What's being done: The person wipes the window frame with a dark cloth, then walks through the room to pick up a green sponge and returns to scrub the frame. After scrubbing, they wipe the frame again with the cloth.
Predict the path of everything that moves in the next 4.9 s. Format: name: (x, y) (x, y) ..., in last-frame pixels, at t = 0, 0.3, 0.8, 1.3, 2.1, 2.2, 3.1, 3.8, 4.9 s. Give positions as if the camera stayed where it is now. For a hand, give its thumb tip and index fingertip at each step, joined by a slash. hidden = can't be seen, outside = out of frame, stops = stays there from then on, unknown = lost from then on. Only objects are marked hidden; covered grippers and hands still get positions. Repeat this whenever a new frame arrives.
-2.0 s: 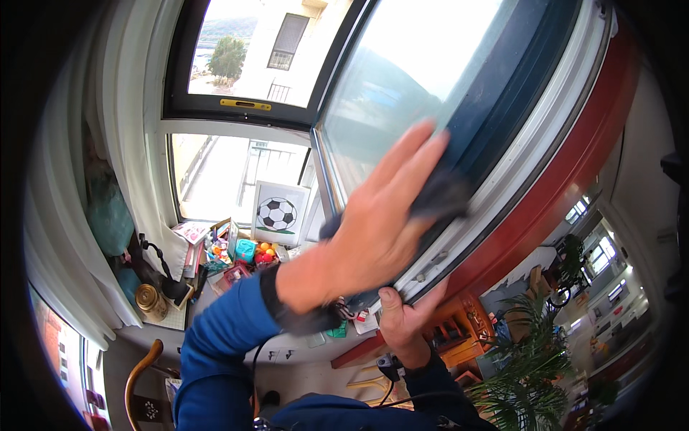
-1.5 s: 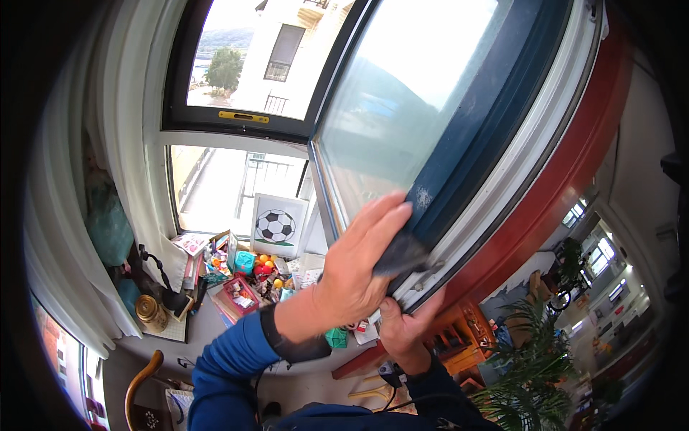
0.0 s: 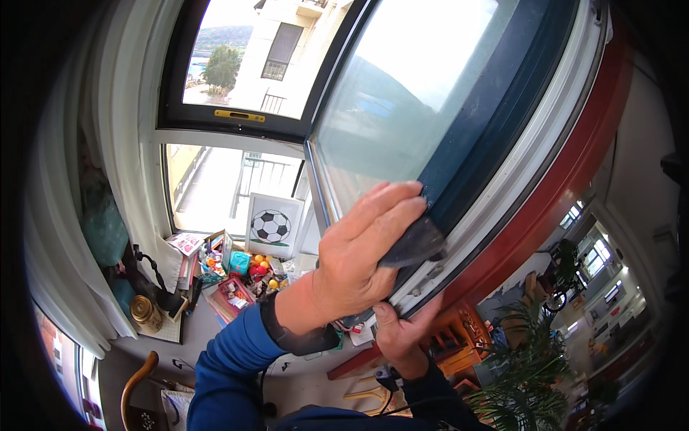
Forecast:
dark grey cloth: (413, 244) (417, 240) (404, 254) (415, 228) (421, 242) (419, 247) (395, 268) (449, 224) (370, 311)
left hand: (405, 235)/(417, 206) (406, 237)/(415, 202) (397, 227)/(412, 198) (404, 227)/(412, 193) (404, 240)/(417, 208) (408, 239)/(421, 207) (402, 260)/(400, 201) (445, 225)/(453, 162) (367, 306)/(369, 266)
right hand: (373, 307)/(436, 269) (374, 306)/(436, 269) (375, 306)/(438, 269) (373, 304)/(434, 268) (373, 306)/(433, 269) (373, 307)/(432, 269) (374, 304)/(429, 269) (387, 306)/(427, 270) (395, 298)/(435, 271)

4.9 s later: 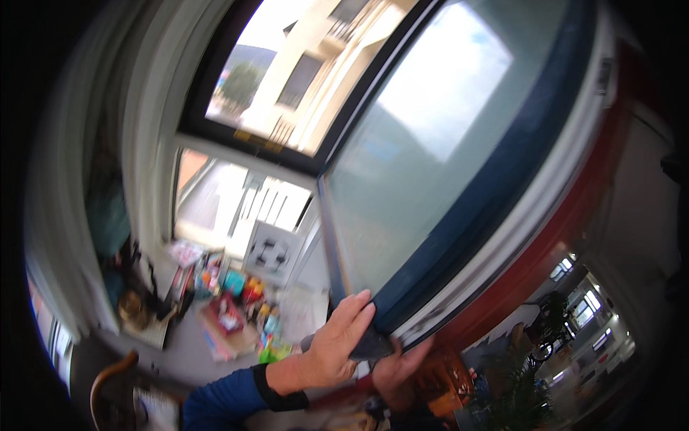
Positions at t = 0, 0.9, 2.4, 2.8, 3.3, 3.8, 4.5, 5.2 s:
dark grey cloth: (368, 345) (327, 233) (319, 190) (322, 228) (341, 308) (322, 261) (340, 297) (310, 220)
left hand: (364, 341)/(372, 305) (333, 209)/(327, 194) (320, 177)/(315, 178) (326, 213)/(329, 207) (342, 302)/(349, 286) (327, 240)/(329, 232) (320, 318)/(338, 295) (313, 203)/(321, 192)
right hand: (390, 336)/(429, 315) (393, 350)/(440, 324) (406, 364)/(439, 372) (403, 357)/(437, 364) (389, 357)/(437, 335) (387, 349)/(430, 330) (390, 352)/(432, 331) (403, 367)/(430, 371)

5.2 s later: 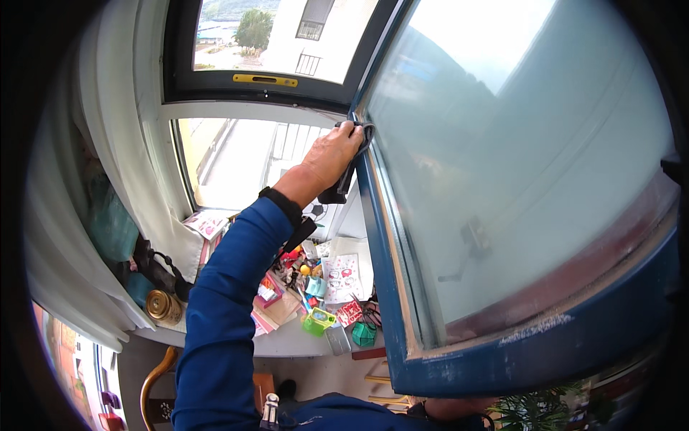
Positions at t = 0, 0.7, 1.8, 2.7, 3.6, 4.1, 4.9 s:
dark grey cloth: (347, 170) (336, 135) (354, 120) (355, 121) (371, 234) (375, 316) (346, 279)
left hand: (349, 147)/(357, 132) (332, 100)/(341, 87) (355, 117)/(350, 121) (352, 118)/(349, 121) (362, 236)/(363, 235) (363, 322)/(380, 314) (347, 279)/(359, 248)
right hand: (465, 371)/(491, 369) (457, 368)/(483, 371) (452, 365)/(481, 369) (446, 367)/(477, 371) (439, 366)/(484, 346) (450, 366)/(499, 332) (447, 369)/(497, 335)

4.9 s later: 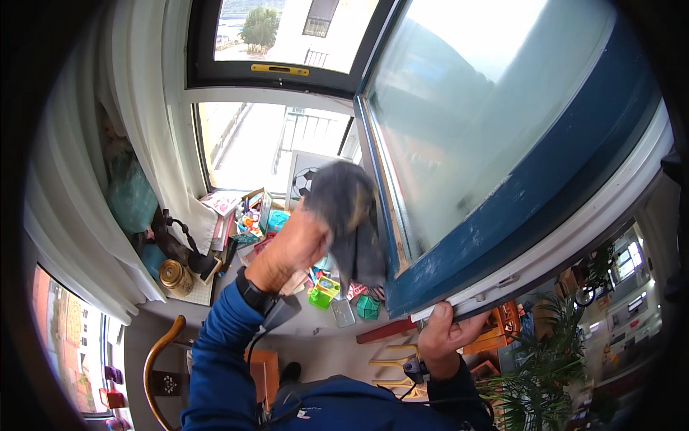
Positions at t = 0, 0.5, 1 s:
dark grey cloth: (349, 219) (345, 231) (319, 237)
left hand: (350, 218)/(360, 194) (336, 237)/(356, 209) (307, 209)/(347, 201)

